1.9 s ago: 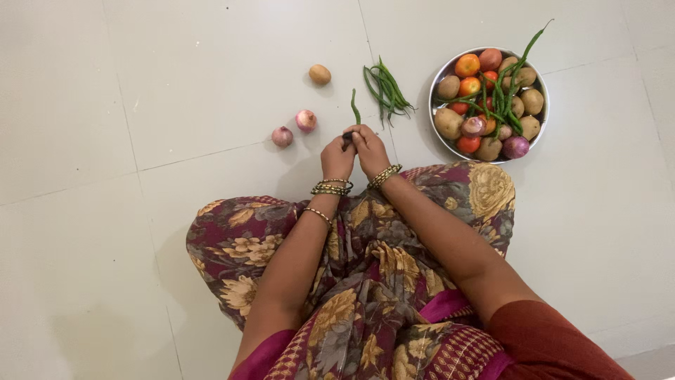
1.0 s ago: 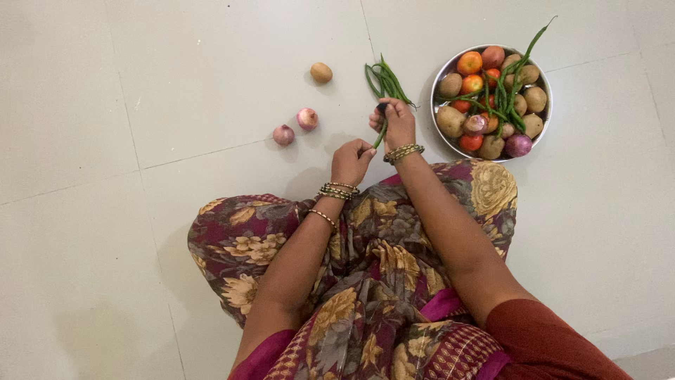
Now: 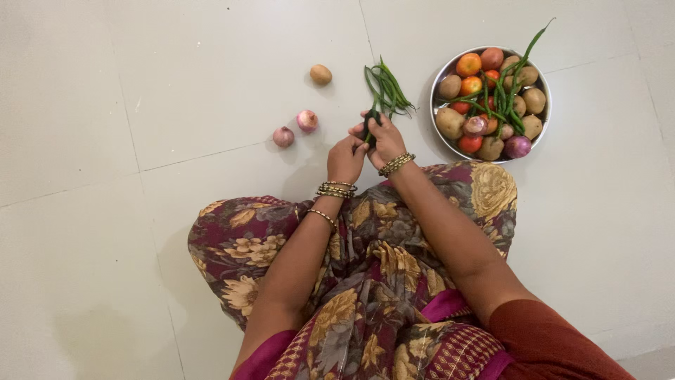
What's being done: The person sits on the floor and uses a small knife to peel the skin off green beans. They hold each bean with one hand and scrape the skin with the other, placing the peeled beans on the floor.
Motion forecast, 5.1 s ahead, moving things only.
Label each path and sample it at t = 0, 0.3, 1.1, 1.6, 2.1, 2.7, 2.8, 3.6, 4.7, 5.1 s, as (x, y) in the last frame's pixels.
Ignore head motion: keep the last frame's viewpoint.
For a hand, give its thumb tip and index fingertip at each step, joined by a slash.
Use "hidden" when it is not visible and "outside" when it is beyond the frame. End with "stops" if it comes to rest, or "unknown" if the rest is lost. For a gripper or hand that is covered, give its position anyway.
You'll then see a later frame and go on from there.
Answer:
long green chili pod: (371, 122) (380, 127) (357, 116) (379, 135) (362, 117) (361, 115) (367, 119) (358, 117) (381, 133) (373, 129)
small black cloth: (370, 123) (385, 114) (354, 133) (377, 126) (366, 128) (361, 127) (365, 127) (374, 122) (383, 112) (392, 107)
left hand: (366, 144)/(361, 147) (370, 148)/(364, 151) (354, 147)/(352, 144) (376, 155)/(369, 157) (359, 144)/(356, 146) (362, 145)/(357, 146) (366, 147)/(360, 149) (358, 144)/(354, 147) (376, 155)/(368, 156) (367, 150)/(362, 153)
right hand: (372, 118)/(364, 116) (388, 105)/(380, 103) (355, 133)/(346, 133) (381, 112)/(373, 109) (369, 115)/(355, 111) (363, 122)/(357, 122) (368, 119)/(362, 119) (383, 109)/(372, 109) (384, 108)/(378, 107) (394, 100)/(388, 94)

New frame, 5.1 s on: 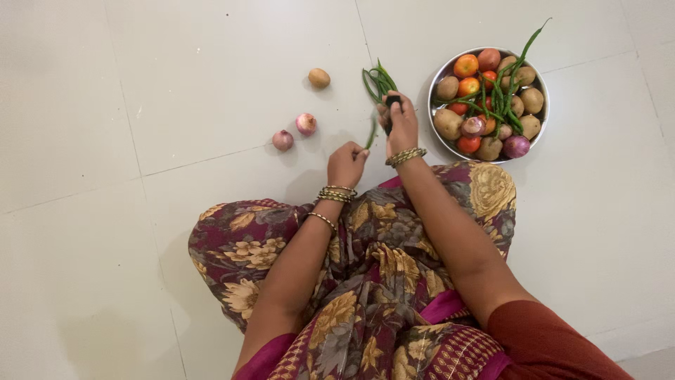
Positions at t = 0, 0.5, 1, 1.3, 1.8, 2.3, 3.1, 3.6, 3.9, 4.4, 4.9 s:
long green chili pod: (372, 130) (360, 118) (372, 133) (382, 134) (357, 117) (365, 119) (384, 133) (351, 112) (355, 116) (371, 130) (376, 125)
small black cloth: (391, 108) (357, 135) (372, 121) (384, 110) (360, 136) (362, 131) (390, 114) (351, 123) (353, 127) (369, 125) (393, 105)
left hand: (367, 151)/(361, 155) (361, 148)/(357, 149) (373, 150)/(366, 155) (376, 155)/(369, 157) (357, 143)/(353, 148) (364, 147)/(358, 150) (374, 155)/(367, 157) (354, 141)/(352, 145) (358, 146)/(355, 147) (371, 151)/(363, 154) (370, 152)/(364, 156)
right hand: (393, 100)/(387, 94) (359, 133)/(351, 130) (375, 116)/(367, 113) (388, 106)/(380, 102) (366, 119)/(354, 122) (365, 121)/(359, 122) (396, 100)/(388, 99) (352, 132)/(343, 128) (356, 133)/(346, 132) (372, 117)/(363, 114) (395, 103)/(400, 89)

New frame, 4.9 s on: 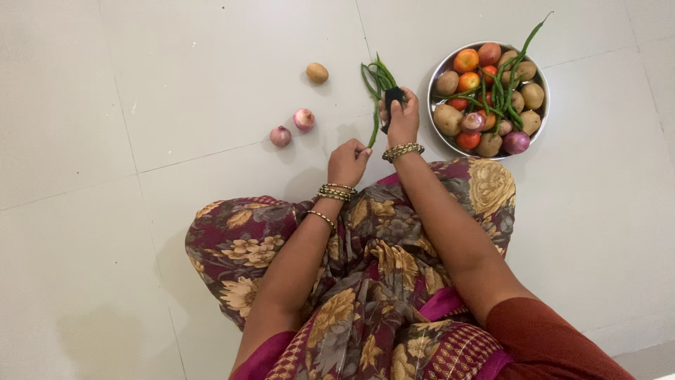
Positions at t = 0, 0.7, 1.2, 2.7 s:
long green chili pod: (376, 123) (358, 117) (375, 131) (369, 128)
small black cloth: (392, 103) (352, 133) (372, 118) (368, 122)
right hand: (395, 101)/(399, 87) (357, 131)/(352, 128) (378, 112)/(371, 109) (373, 115)/(368, 114)

